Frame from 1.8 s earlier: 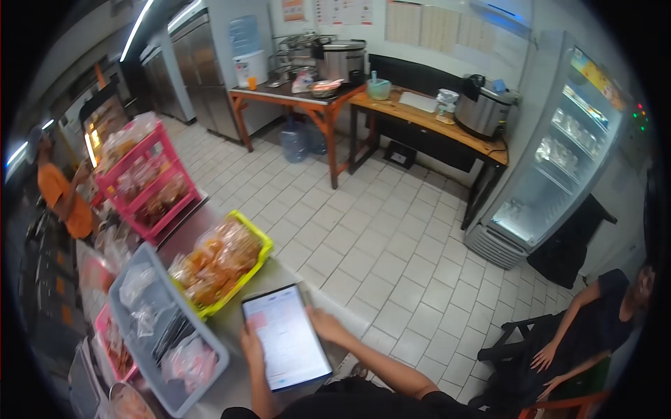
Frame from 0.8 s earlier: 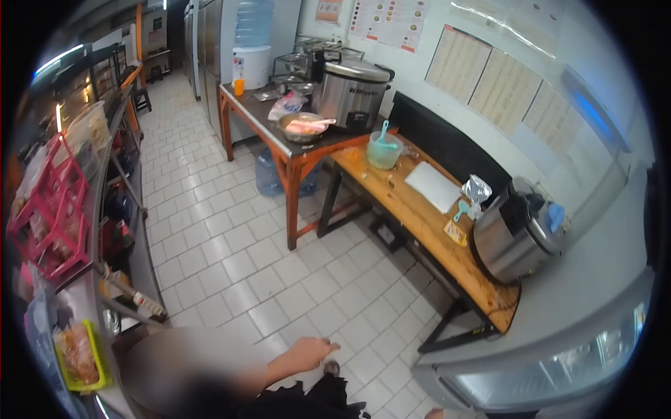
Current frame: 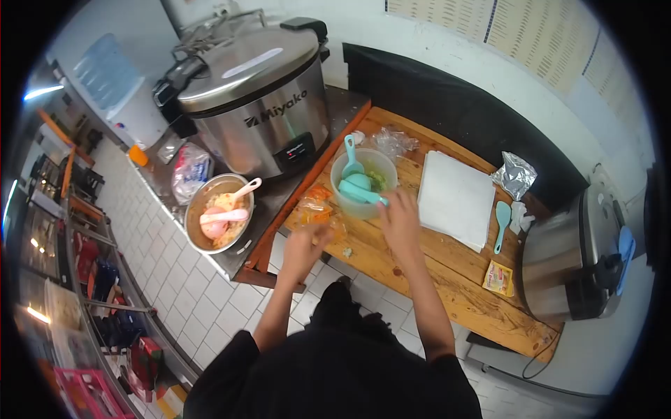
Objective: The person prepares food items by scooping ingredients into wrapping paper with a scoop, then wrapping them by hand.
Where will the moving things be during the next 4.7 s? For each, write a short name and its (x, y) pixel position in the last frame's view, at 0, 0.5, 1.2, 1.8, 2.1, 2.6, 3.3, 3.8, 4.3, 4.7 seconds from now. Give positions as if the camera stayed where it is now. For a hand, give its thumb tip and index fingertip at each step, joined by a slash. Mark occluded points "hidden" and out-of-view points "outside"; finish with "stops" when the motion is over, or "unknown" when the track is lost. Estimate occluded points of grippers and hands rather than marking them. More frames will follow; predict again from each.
translucent plastic tub of green rice: (364, 182) (371, 184) (372, 175) (378, 181) (391, 188) (402, 195) (409, 197) (399, 200) (411, 203) (430, 219)
teal round scoop: (358, 189) (363, 197) (368, 175) (384, 201) (384, 183) (394, 214) (405, 207) (386, 211) (397, 208) (415, 232)
teal rice paddle: (351, 157) (355, 161) (329, 166) (339, 166) (357, 169) (365, 177) (375, 180) (372, 169) (394, 173) (418, 185)
left hand: (330, 237)/(325, 227) (364, 165)/(356, 164) (350, 164)/(340, 157) (351, 167)/(347, 160) (367, 176)/(377, 164) (376, 186)/(387, 171) (392, 190)/(399, 175) (390, 175)/(392, 169) (404, 185)/(414, 180) (422, 198)/(434, 194)
right hand: (381, 203)/(385, 195) (374, 210)/(381, 203) (385, 182)/(386, 174) (406, 203)/(393, 185) (403, 199)/(391, 174) (410, 233)/(412, 207) (415, 223)/(428, 209) (405, 213)/(400, 218) (417, 210)/(419, 198) (431, 241)/(436, 226)

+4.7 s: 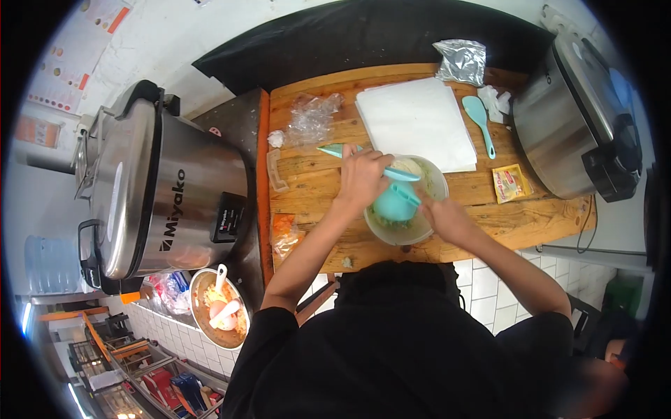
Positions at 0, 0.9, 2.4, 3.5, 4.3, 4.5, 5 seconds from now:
translucent plastic tub of green rice: (405, 200) (409, 198) (363, 185) stops
teal round scoop: (397, 201) (398, 207) (375, 184) (372, 170) (368, 183) (375, 178) (445, 134)
teal rice paddle: (367, 163) (372, 170) (358, 224) (331, 197) (293, 179) (264, 182) (326, 188)
left hand: (381, 175)/(391, 162) (388, 170)/(386, 162) (403, 227)/(381, 234) (284, 190)/(301, 202) (244, 185)/(267, 191) (222, 201)/(248, 200) (319, 179)/(302, 177)
right hand: (420, 211)/(416, 188) (414, 207)/(411, 217) (400, 214)/(388, 221) (397, 205)/(379, 203) (390, 208)/(369, 209) (402, 208)/(380, 206) (465, 159)/(451, 158)

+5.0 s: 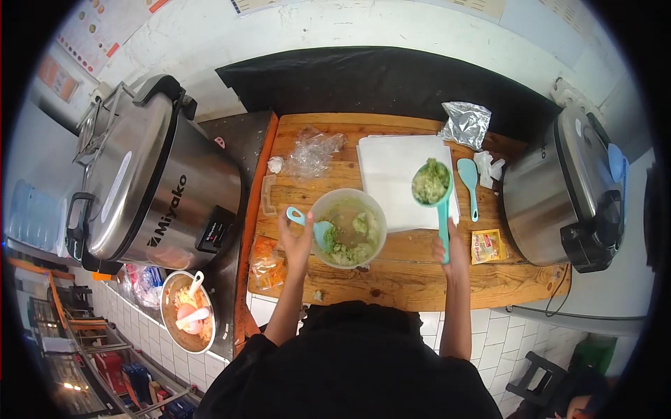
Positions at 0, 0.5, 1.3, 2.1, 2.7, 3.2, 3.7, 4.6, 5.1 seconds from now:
translucent plastic tub of green rice: (347, 228) (334, 226) (301, 205) stops
teal round scoop: (434, 192) (409, 192) (297, 206) (305, 212) stops
teal rice paddle: (315, 228) (282, 191) stops
white wrapping paper sheet: (405, 180) (405, 180) (405, 180) (410, 182) (407, 196) (406, 211) (405, 207) (401, 208) (397, 226)
left hand: (309, 214)/(293, 209) (304, 237)/(301, 231) (397, 246)/(395, 227) (376, 227)/(379, 225) (371, 237)/(370, 235) (381, 247)/(383, 248) (390, 225)/(383, 227) (389, 226)/(384, 228) (383, 235)/(381, 234)
right hand: (447, 219)/(434, 216) (423, 227)/(424, 196) (324, 227)/(321, 199) (424, 223)/(420, 223) (415, 241)/(421, 239) (415, 246)/(414, 247) (417, 227)/(424, 227) (405, 185)/(405, 176) (403, 233)/(404, 231)

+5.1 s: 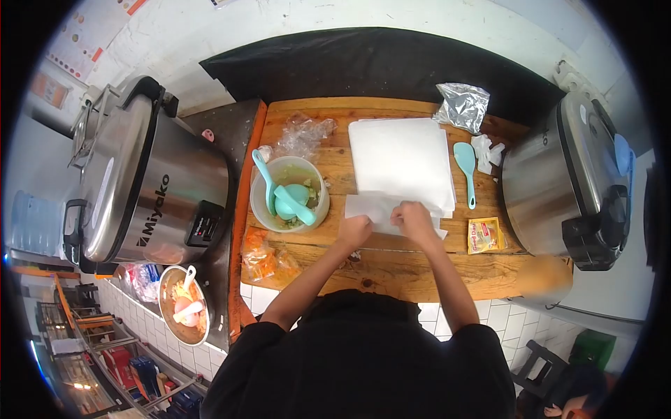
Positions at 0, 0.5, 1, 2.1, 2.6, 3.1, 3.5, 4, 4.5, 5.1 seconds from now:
white wrapping paper sheet: (388, 215) (392, 220) (393, 217) (392, 218) (389, 218) (386, 217) (387, 224) (377, 240) (385, 238) (304, 161)
left hand: (374, 223)/(372, 222) (358, 232)/(357, 222) (361, 234)/(372, 223) (372, 221)/(372, 220) (377, 231)/(376, 219) (374, 227)/(376, 215) (353, 229)/(362, 217) (340, 241)/(336, 228) (358, 246)/(351, 236) (275, 175)/(272, 165)
right hand: (394, 222)/(395, 219) (400, 234)/(393, 227) (413, 239)/(409, 225) (411, 225)/(414, 225) (404, 232)/(403, 223) (398, 228)/(407, 214) (401, 233)/(405, 215) (403, 241)/(410, 217) (375, 257)/(377, 218) (283, 196)/(281, 157)

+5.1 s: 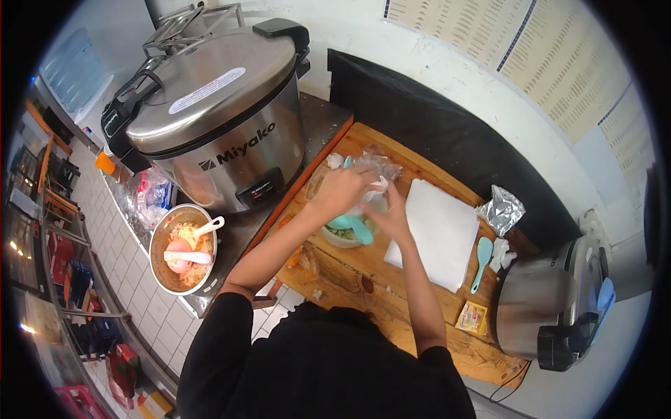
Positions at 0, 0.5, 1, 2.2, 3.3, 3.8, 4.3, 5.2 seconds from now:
translucent plastic tub of green rice: (349, 218) (349, 218) (349, 218) (366, 220) (372, 222) (372, 222) (370, 215) (365, 207)
teal round scoop: (349, 223) (349, 223) (349, 223) (355, 228) (341, 215) (329, 189) (384, 193) (353, 176)
teal rice paddle: (347, 164) (347, 164) (347, 164) (347, 164) (347, 164) (357, 212) (362, 211) (370, 209)
white wrapping paper sheet: (375, 189) (368, 172) (367, 179) (344, 122) stops
left hand: (371, 189)/(373, 180) (340, 175)/(334, 159) (331, 181)/(330, 178) (350, 239)/(336, 221) (363, 237)/(368, 235) (339, 222)/(331, 219) (364, 190)/(357, 183) (348, 172)/(340, 169)
right hand: (360, 208)/(375, 177) (369, 171)/(376, 166) (378, 164)/(386, 159) (358, 244)/(368, 228) (369, 254)/(370, 245) (372, 208)/(364, 204) (383, 225)/(390, 228) (371, 199)/(367, 201)

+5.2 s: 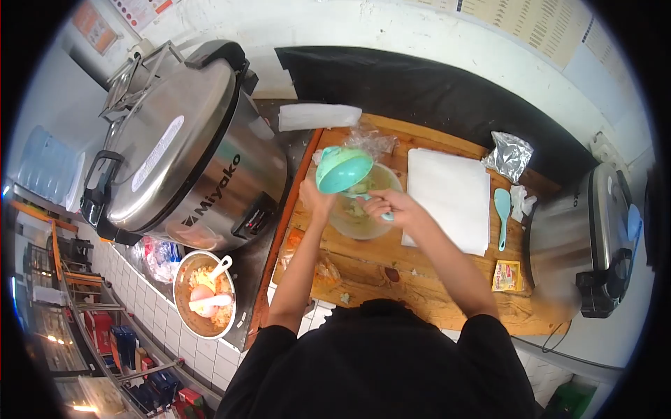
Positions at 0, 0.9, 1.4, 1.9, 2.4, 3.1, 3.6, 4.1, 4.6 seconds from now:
translucent plastic tub of green rice: (364, 201) (383, 214) (380, 208) (369, 205) (345, 206) stops
teal round scoop: (343, 171) (393, 174) (377, 167) (347, 150) (301, 194) (333, 203) (331, 198) (312, 195) (298, 192)
teal rice paddle: (369, 203) (391, 211) (372, 216) (377, 221) (370, 212) (342, 205) (342, 208) (354, 177) hidden
left hand: (334, 171)/(325, 170) (382, 178)/(369, 180) (367, 172)/(354, 179) (363, 168)/(350, 164) (304, 227)/(293, 230) (344, 225)/(344, 220) (336, 223)/(336, 224) (331, 233)/(329, 234) (325, 225)/(315, 224)
right hand: (368, 191)/(363, 195) (401, 221)/(405, 220) (372, 220)/(376, 229) (380, 217)/(381, 228) (384, 212)/(385, 222) (351, 238)/(358, 210) (374, 245)/(369, 216) (390, 213)/(378, 186) (343, 202)/(341, 198)

